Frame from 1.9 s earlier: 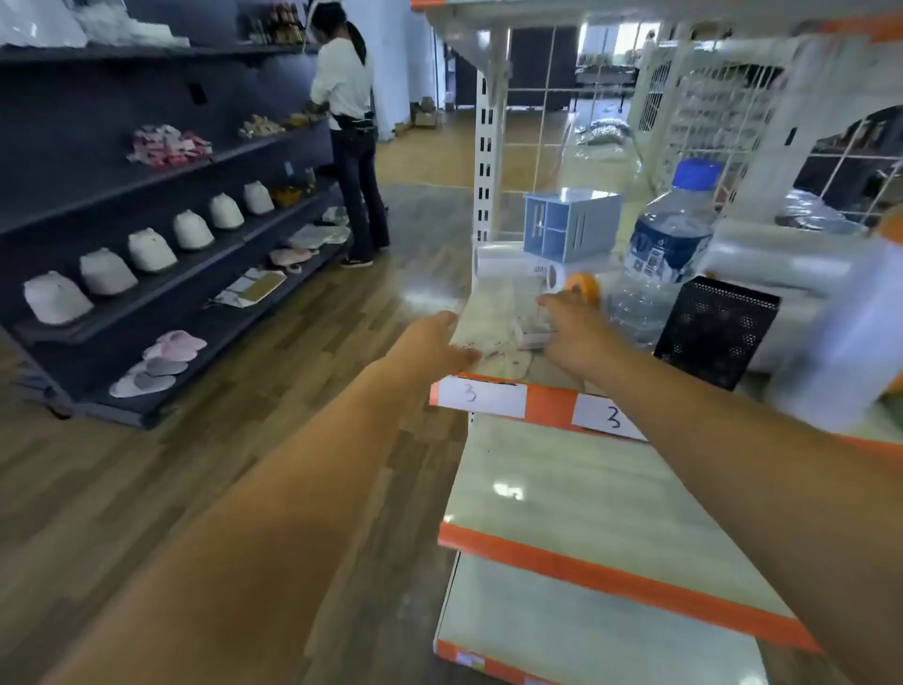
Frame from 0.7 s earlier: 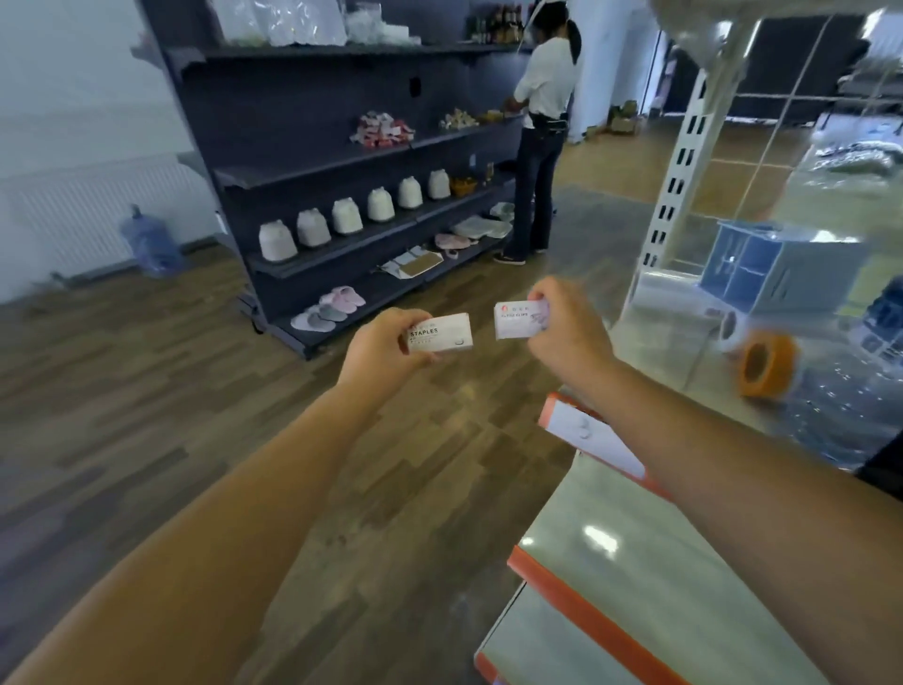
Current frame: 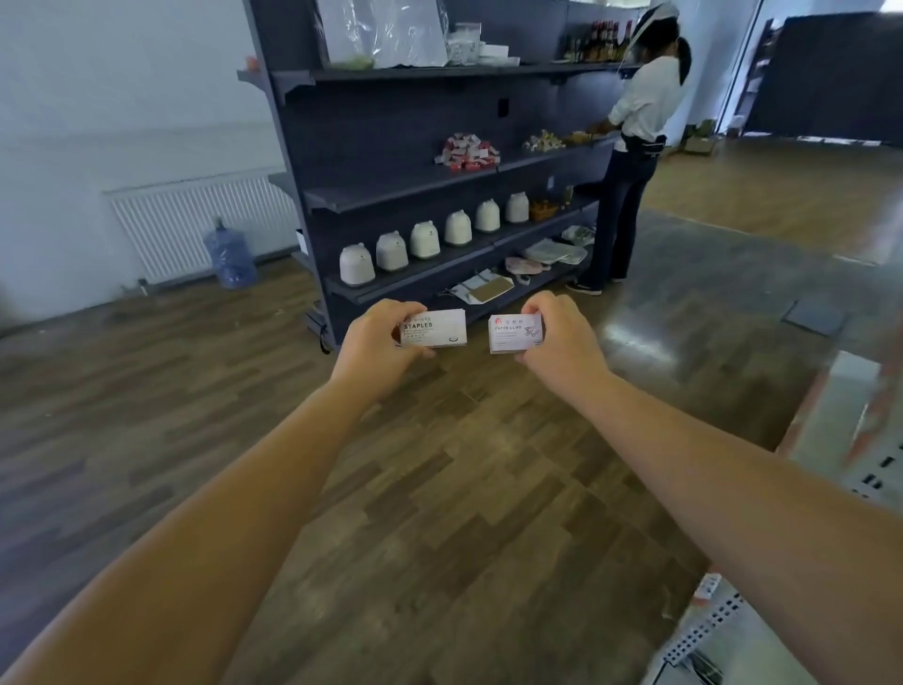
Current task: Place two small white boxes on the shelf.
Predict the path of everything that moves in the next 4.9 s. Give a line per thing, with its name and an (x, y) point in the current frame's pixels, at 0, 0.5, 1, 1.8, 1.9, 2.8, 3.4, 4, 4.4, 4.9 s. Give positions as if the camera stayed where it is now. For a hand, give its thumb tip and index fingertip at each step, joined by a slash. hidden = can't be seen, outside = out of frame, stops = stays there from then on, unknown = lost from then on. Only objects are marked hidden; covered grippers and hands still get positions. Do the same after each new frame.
white staples box: (435, 329) (436, 284) (456, 230) (418, 185) (419, 182) (419, 152) (396, 146) stops
white paper clip box: (515, 333) (495, 286) (502, 234) (448, 191) (447, 189) (437, 155) (411, 147) (406, 145) stops
left hand: (430, 351)/(425, 305) (434, 298)/(429, 266) (456, 240)/(453, 219) (419, 194)/(415, 179) (420, 192)/(417, 177) (421, 160)/(416, 149) (398, 152)/(393, 142) (392, 150)/(388, 138) (390, 148)/(386, 138) (389, 144)/(379, 133)
right hand: (520, 351)/(522, 316) (496, 298)/(499, 270) (505, 240)/(506, 221) (448, 196)/(449, 183) (448, 194)/(450, 180) (440, 160)/(438, 149) (414, 151)/(412, 142) (407, 148)/(405, 138) (404, 147)/(402, 137) (403, 142)/(402, 138)

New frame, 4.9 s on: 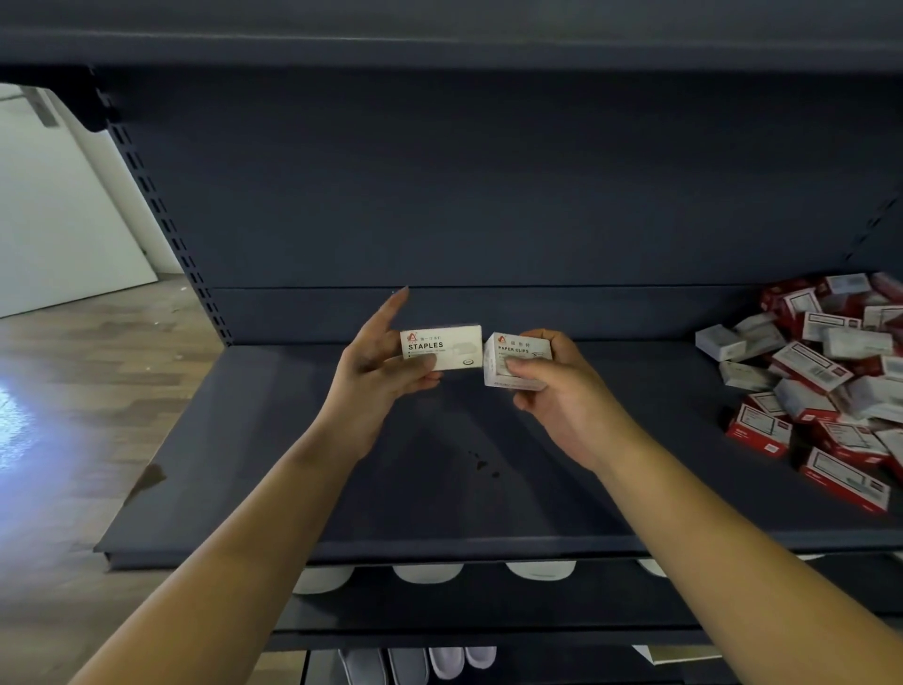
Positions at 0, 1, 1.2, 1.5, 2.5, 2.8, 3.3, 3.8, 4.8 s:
white staples box: (442, 347) (445, 348) (443, 348) (444, 350) (456, 373) (454, 369) (453, 366) (460, 377) (456, 383)
white paper clip box: (516, 362) (517, 362) (512, 364) (514, 367) (529, 384) (526, 379) (529, 375) (540, 378) (535, 384)
left hand: (431, 357)/(415, 294) (435, 365)/(436, 336) (432, 359)/(435, 340) (436, 348)/(438, 345) (452, 411)/(456, 354) (458, 412)/(449, 357) (462, 395)/(468, 339) (454, 390)/(455, 347) (441, 387)/(458, 350)
right hand: (500, 364)/(511, 342) (493, 372)/(498, 336) (513, 341)/(495, 336) (495, 369)/(498, 348) (499, 420)/(500, 359) (497, 418)/(509, 351) (504, 404)/(497, 346) (513, 402)/(525, 343) (514, 403)/(530, 357)

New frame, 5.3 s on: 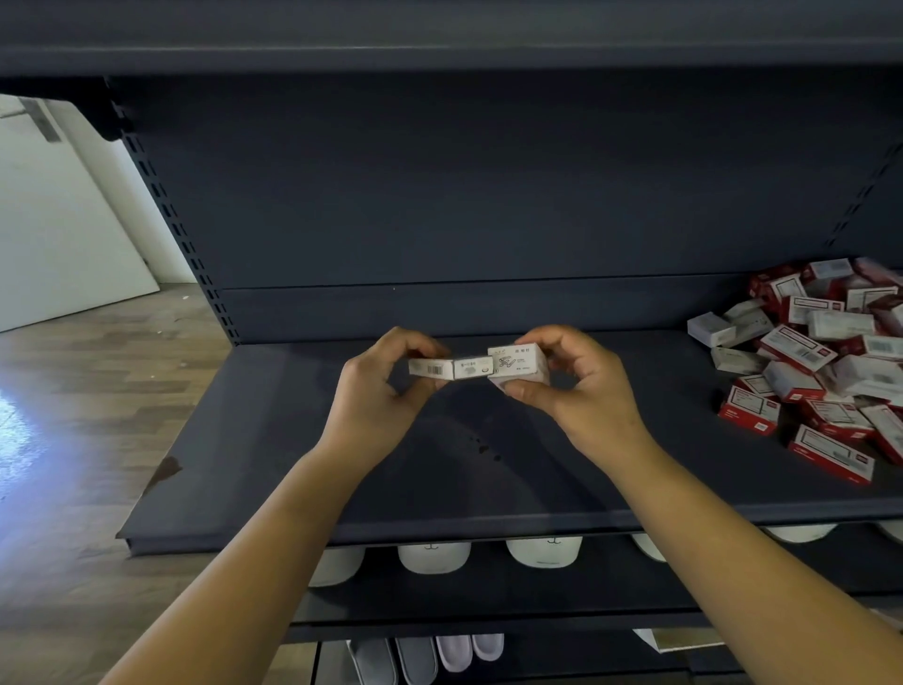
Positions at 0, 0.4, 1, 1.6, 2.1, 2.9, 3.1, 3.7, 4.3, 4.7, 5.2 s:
white paper clip box: (518, 366) (514, 367) (519, 373) (521, 366) (520, 372) (526, 374) (527, 376) (519, 379) (527, 376) (531, 386) (551, 384)
left hand: (443, 375)/(443, 359) (454, 376)/(459, 349) (454, 375)/(453, 358) (456, 375)/(452, 351) (454, 378)/(445, 356) (452, 379)/(436, 345) (453, 379)/(451, 327) (453, 383)/(454, 358) (442, 376)/(449, 322) (448, 376)/(439, 358) (458, 392)/(441, 372)
right hand: (500, 389)/(511, 351) (494, 389)/(511, 353) (506, 395)/(514, 326) (503, 387)/(520, 352) (503, 390)/(522, 358) (508, 393)/(526, 357) (510, 397)/(504, 334) (496, 398)/(522, 369) (509, 397)/(512, 348) (518, 404)/(542, 374) (535, 406)/(564, 376)

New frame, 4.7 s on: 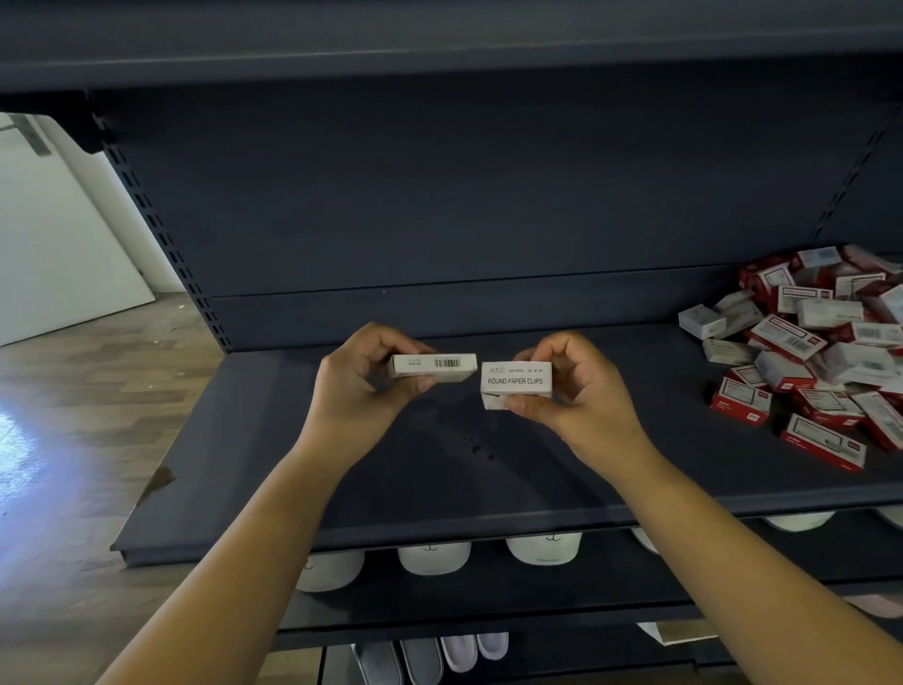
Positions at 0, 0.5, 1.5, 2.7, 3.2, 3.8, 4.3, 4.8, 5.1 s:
white staples box: (435, 367) (444, 375) (535, 399) (267, 435) (275, 460) (239, 444) (249, 418) (251, 361) (252, 351)
white paper clip box: (516, 384) (537, 382) (613, 401) (344, 435) (358, 463) (337, 446) (346, 407) (336, 364) (338, 355)
left hand: (434, 377)/(423, 359) (443, 393)/(425, 373) (542, 396)/(539, 374) (278, 461)/(261, 381) (288, 484)/(272, 401) (252, 460)/(239, 396) (237, 430)/(235, 403) (236, 371)/(233, 362) (236, 361)/(230, 362)
right hand: (504, 403)/(526, 372) (522, 404)/(549, 373) (596, 392)/(587, 370) (336, 453)/(355, 360) (346, 492)/(351, 413) (333, 464)/(327, 413) (341, 421)/(359, 379) (341, 370)/(356, 336) (345, 362)/(356, 333)

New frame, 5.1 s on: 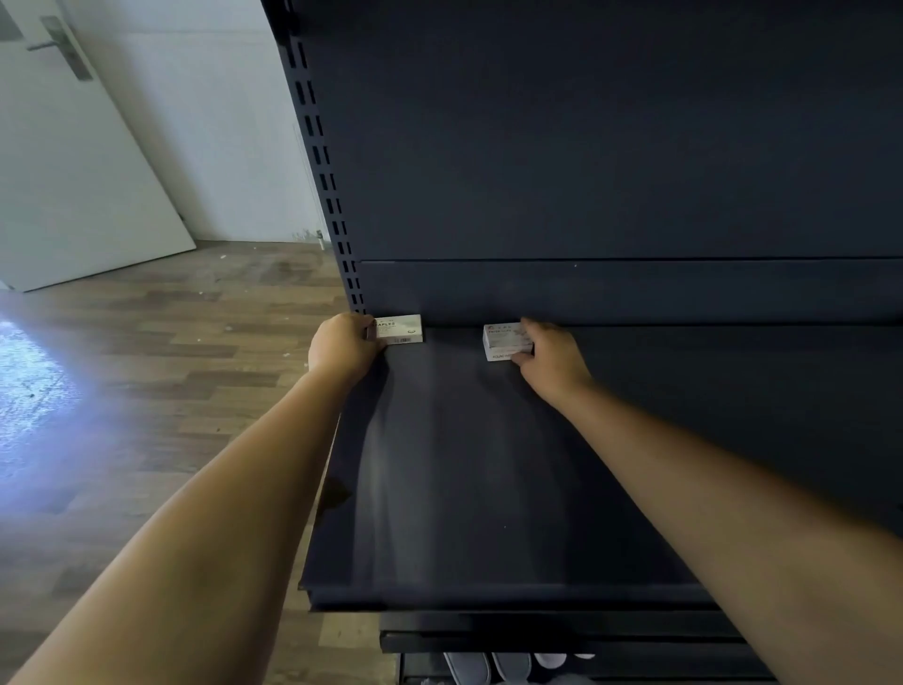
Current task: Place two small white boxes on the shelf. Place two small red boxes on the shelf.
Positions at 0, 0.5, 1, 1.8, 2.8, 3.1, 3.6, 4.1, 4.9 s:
white paper clip box: (506, 342) (505, 332) (523, 329) (541, 325) stops
short red and white box: outside outside outside outside outside outside outside outside (885, 445)
left hand: (379, 340)/(369, 341) (377, 338)/(374, 340) (376, 338)/(373, 339) (372, 332)/(377, 322) (597, 396)/(588, 346) (785, 431)/(784, 387) outside outside outside
right hand: (514, 351)/(523, 315) (509, 343)/(521, 319) (531, 339)/(544, 314) (552, 332)/(567, 310) (708, 400)/(710, 351) outside outside outside outside

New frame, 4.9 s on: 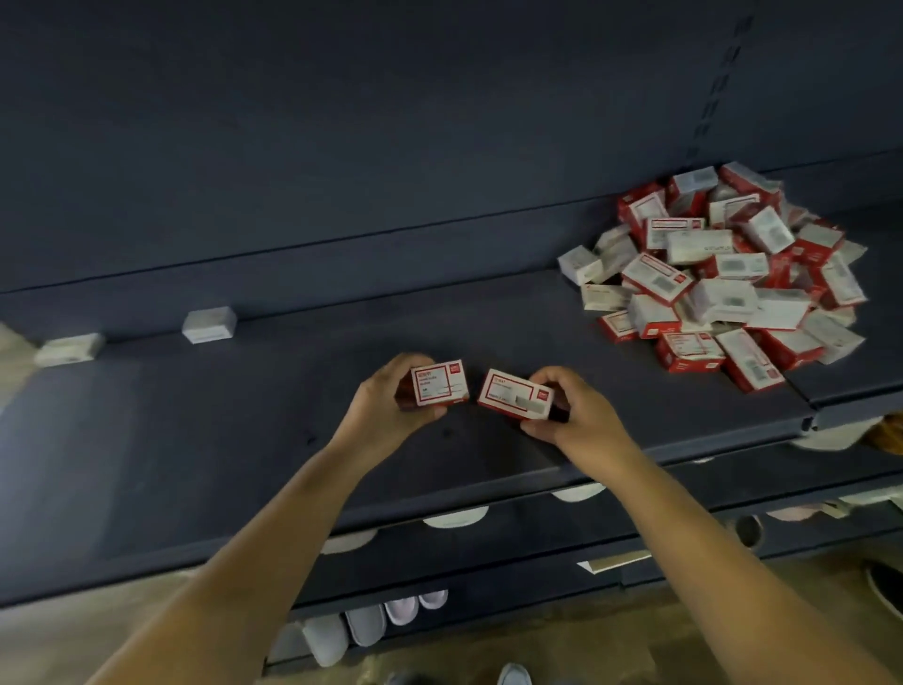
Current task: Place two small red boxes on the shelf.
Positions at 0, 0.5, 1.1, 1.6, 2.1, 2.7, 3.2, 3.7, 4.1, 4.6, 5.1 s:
short red and white box: (439, 383) (307, 374) (263, 371) (251, 360) (254, 362) (250, 375) (238, 380) (219, 380) (240, 399) (240, 398) (251, 394)
long red and white box: (516, 395) (376, 372) (331, 361) (306, 349) (306, 346) (303, 359) (301, 361) (263, 371) (292, 394) (310, 390) (312, 387)
left hand: (443, 410)/(441, 369) (317, 407)/(301, 356) (272, 409)/(253, 351) (244, 372)/(250, 337) (256, 381)/(244, 320) (251, 398)/(238, 362) (239, 402)/(232, 365) (201, 375)/(231, 363) (244, 397)/(244, 385) (221, 426)/(233, 348) (240, 414)/(239, 349)
right hand: (519, 426)/(524, 387) (399, 405)/(396, 358) (365, 392)/(355, 340) (338, 367)/(346, 331) (336, 360)/(340, 311) (337, 372)/(332, 342) (340, 381)/(331, 352) (299, 381)/(313, 349) (313, 400)/(328, 369) (324, 422)/(348, 326) (337, 400)/(351, 322)

